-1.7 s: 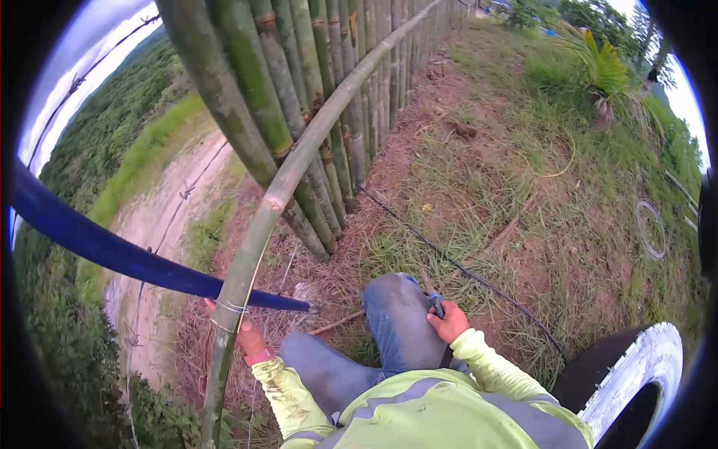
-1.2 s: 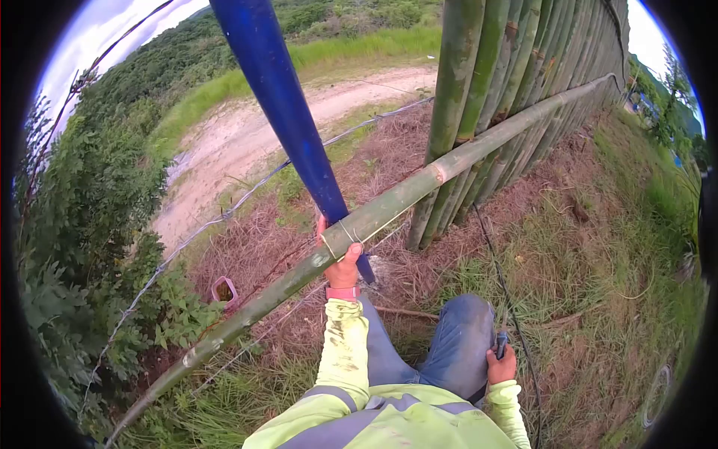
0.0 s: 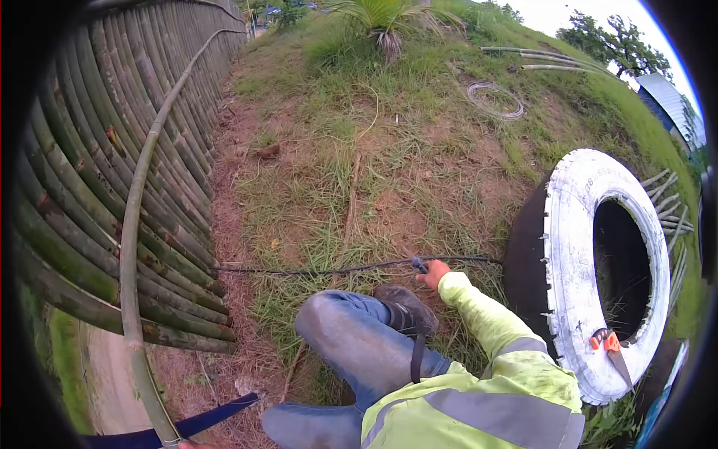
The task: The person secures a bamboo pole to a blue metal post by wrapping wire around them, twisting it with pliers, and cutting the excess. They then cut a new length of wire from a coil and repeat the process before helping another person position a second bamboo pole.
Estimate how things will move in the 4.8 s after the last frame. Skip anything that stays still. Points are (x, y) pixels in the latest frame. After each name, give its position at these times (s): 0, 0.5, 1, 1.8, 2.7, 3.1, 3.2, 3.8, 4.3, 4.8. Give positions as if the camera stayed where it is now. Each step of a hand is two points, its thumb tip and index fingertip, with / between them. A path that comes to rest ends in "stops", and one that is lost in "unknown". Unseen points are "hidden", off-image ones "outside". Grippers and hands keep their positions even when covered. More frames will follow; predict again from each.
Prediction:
blue-handled pliers: (418, 265) (429, 187) (432, 195) stops
coil of silver wire: (495, 101) (495, 101) (495, 101) (495, 101) (483, 103) (453, 130) (454, 130) (442, 130) (387, 173) (366, 190)
left hand: (176, 429)/(167, 433) (244, 285)/(239, 290) (415, 162)/(408, 143) (427, 168)/(401, 152) (427, 168)/(400, 154) (427, 168)/(400, 153) (426, 167)/(400, 152) (315, 252)/(306, 255) (350, 205)/(346, 211) (318, 233)/(323, 233)
right hand: (417, 274)/(425, 268) (434, 184)/(440, 183) (464, 164)/(479, 155) (479, 117)/(484, 112) (481, 122)/(484, 118) (465, 157)/(468, 154) (466, 158)/(468, 155) (443, 153)/(446, 151) (397, 212)/(399, 207) (388, 234)/(383, 221)

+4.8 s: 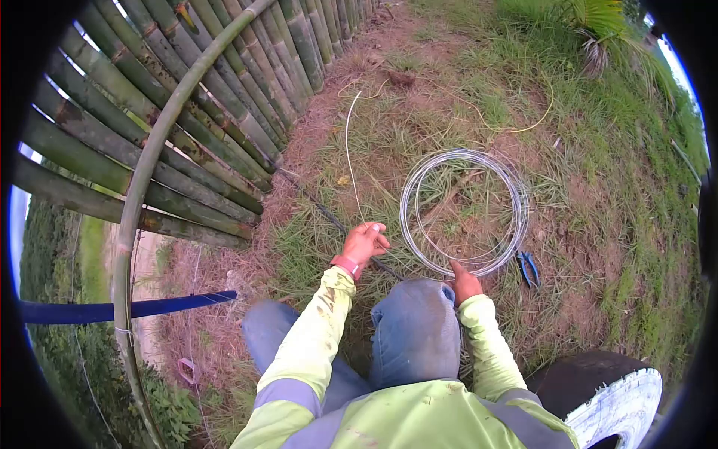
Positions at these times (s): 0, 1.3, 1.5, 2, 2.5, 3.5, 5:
coil of silver wire: (464, 212) (327, 240) stops
length of tie wire: (353, 168) (322, 251) (321, 250) (328, 253) (370, 254) (127, 247) (111, 295)
left hand: (377, 223)/(383, 224) (301, 288)/(308, 239) (290, 286)/(299, 250) (271, 271)/(265, 263) (339, 269)/(339, 258) (160, 335)/(156, 333) (142, 338)/(140, 337)
right hand: (445, 279)/(453, 259) (351, 248)/(338, 199) (361, 246)/(356, 219) (386, 251)/(401, 244) (382, 253)/(397, 243) (172, 246)/(182, 251) (121, 298)/(127, 304)

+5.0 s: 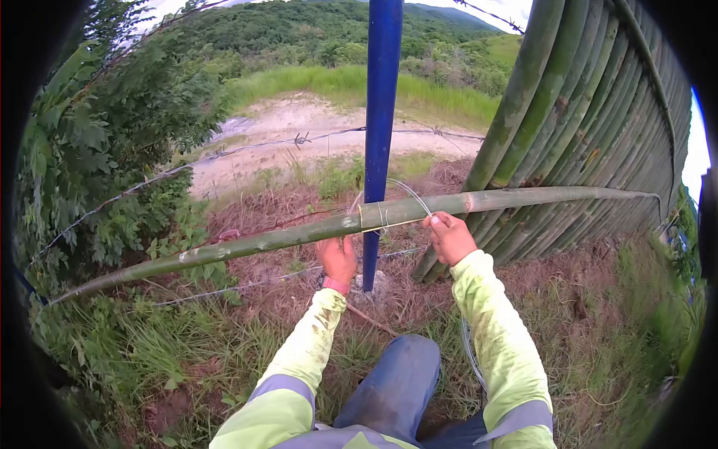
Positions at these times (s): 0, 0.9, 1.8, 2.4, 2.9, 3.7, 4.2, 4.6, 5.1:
blue-handled pliers: outside outside outside (561, 381) (396, 315) (397, 292) (408, 281) (404, 285) (523, 326)
length of tie wire: (408, 191) (394, 207) (391, 218) (391, 212) (393, 214) (393, 210) (393, 208) (393, 209) (388, 215)
left hand: (350, 233)/(347, 228) (404, 256)/(386, 236) (391, 242)/(380, 235) (389, 249)/(381, 240) (391, 247)/(381, 240) (394, 248)/(383, 236) (396, 247)/(383, 236) (393, 247)/(383, 235) (388, 246)/(382, 239)
right hand: (433, 217)/(426, 225) (399, 239)/(401, 236) outside (547, 402)/(547, 377) (401, 339)/(376, 322) (396, 306)/(378, 295) (408, 293)/(382, 283) (390, 310)/(384, 298) (511, 342)/(507, 340)

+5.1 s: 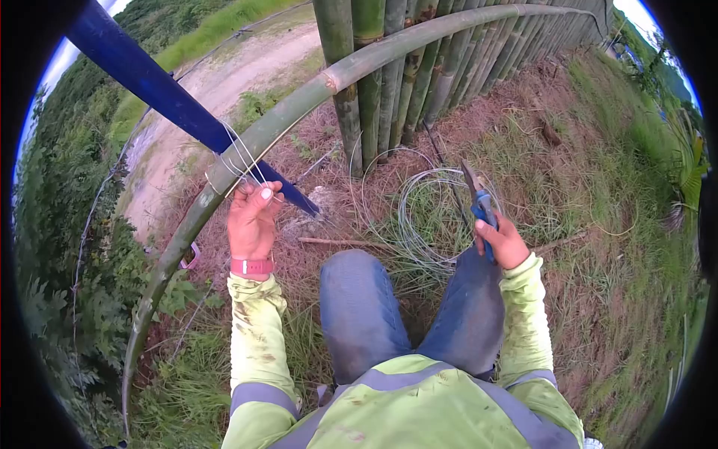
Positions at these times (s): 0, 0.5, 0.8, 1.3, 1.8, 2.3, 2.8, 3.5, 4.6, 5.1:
blue-handled pliers: (480, 205) hidden hidden hidden (501, 294) (501, 294) (501, 294) (488, 278) (327, 212) (265, 154)
coil of silver wire: (444, 221) (444, 221) (444, 221) (459, 211) (587, 238) (568, 289) (650, 318) (568, 297) stops
length of tie wire: (243, 157) (240, 155) (238, 159) (238, 158) (238, 160) (236, 160) (235, 160) (233, 163) (251, 148) (253, 145)
left hand: (264, 190)/(254, 185) (262, 188)/(252, 183) (255, 192)/(247, 186) (255, 192)/(248, 187) (251, 192)/(247, 184) (250, 192)/(250, 184) (248, 192)/(246, 184) (247, 193)/(246, 185) (271, 192)/(260, 178) (273, 185)/(260, 177)
right hand: (478, 221)/(474, 216) (505, 296)/(509, 291) (425, 239)/(430, 223) (423, 247)/(415, 222) (620, 265)/(623, 252) (568, 321)/(567, 318) unknown

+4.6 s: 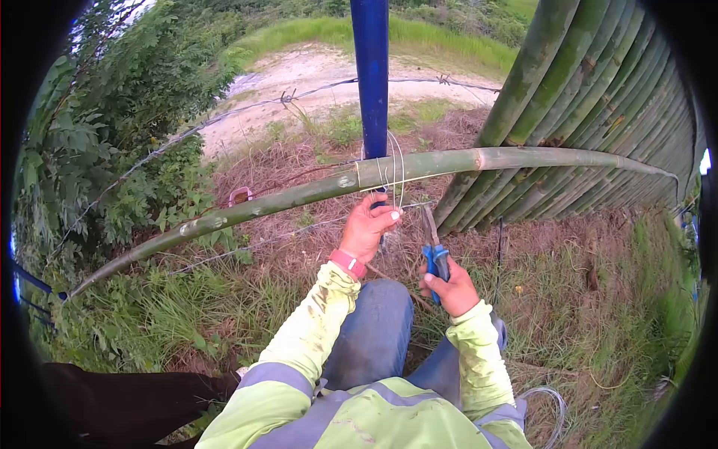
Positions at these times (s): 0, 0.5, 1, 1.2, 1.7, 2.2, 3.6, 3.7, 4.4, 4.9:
blue-handled pliers: (434, 253) (410, 182) (405, 178) (405, 179) (408, 181) (407, 182) (409, 184) (408, 185) (403, 181) (401, 262)
left hand: (394, 211)/(387, 194) (392, 206)/(383, 192) (383, 199)/(384, 192) (384, 199)/(388, 191) (387, 211)/(380, 194) (379, 203)/(382, 193) (373, 193)/(376, 191) (371, 191)/(372, 186) (377, 191)/(380, 185) (377, 191)/(376, 190)
right hand: (428, 274)/(427, 260) (392, 196)/(408, 184) (392, 191)/(408, 185) (389, 192)/(409, 179) (393, 190)/(413, 180) (386, 190)/(404, 183) (389, 190)/(403, 189) (388, 190)/(402, 191) (388, 190)/(404, 187) (399, 263)/(395, 256)

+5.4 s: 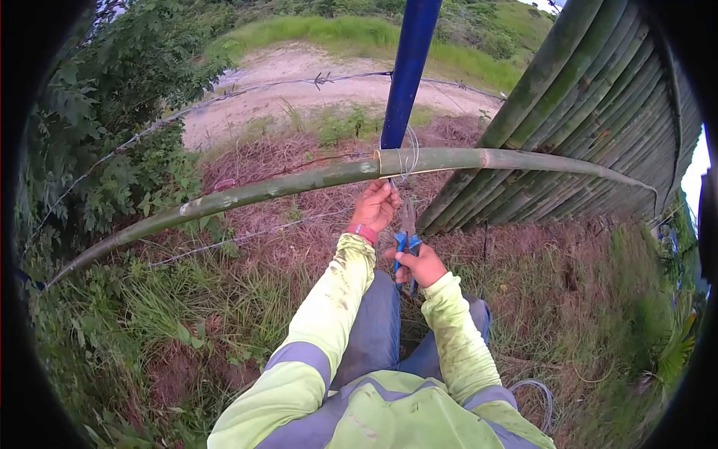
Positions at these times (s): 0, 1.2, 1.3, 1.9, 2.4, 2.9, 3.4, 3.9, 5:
blue-handled pliers: (407, 244) (402, 220) (411, 217) (424, 212) (434, 195) (422, 227) (410, 227) (425, 222) (436, 194)
right hand: (399, 251)/(395, 246) (399, 239)/(417, 201) (414, 240)/(426, 198) (435, 235)/(434, 194) (458, 202)/(444, 178) (423, 239)/(424, 212) (418, 241)/(388, 228) (436, 228)/(411, 219) (459, 202)/(457, 191)

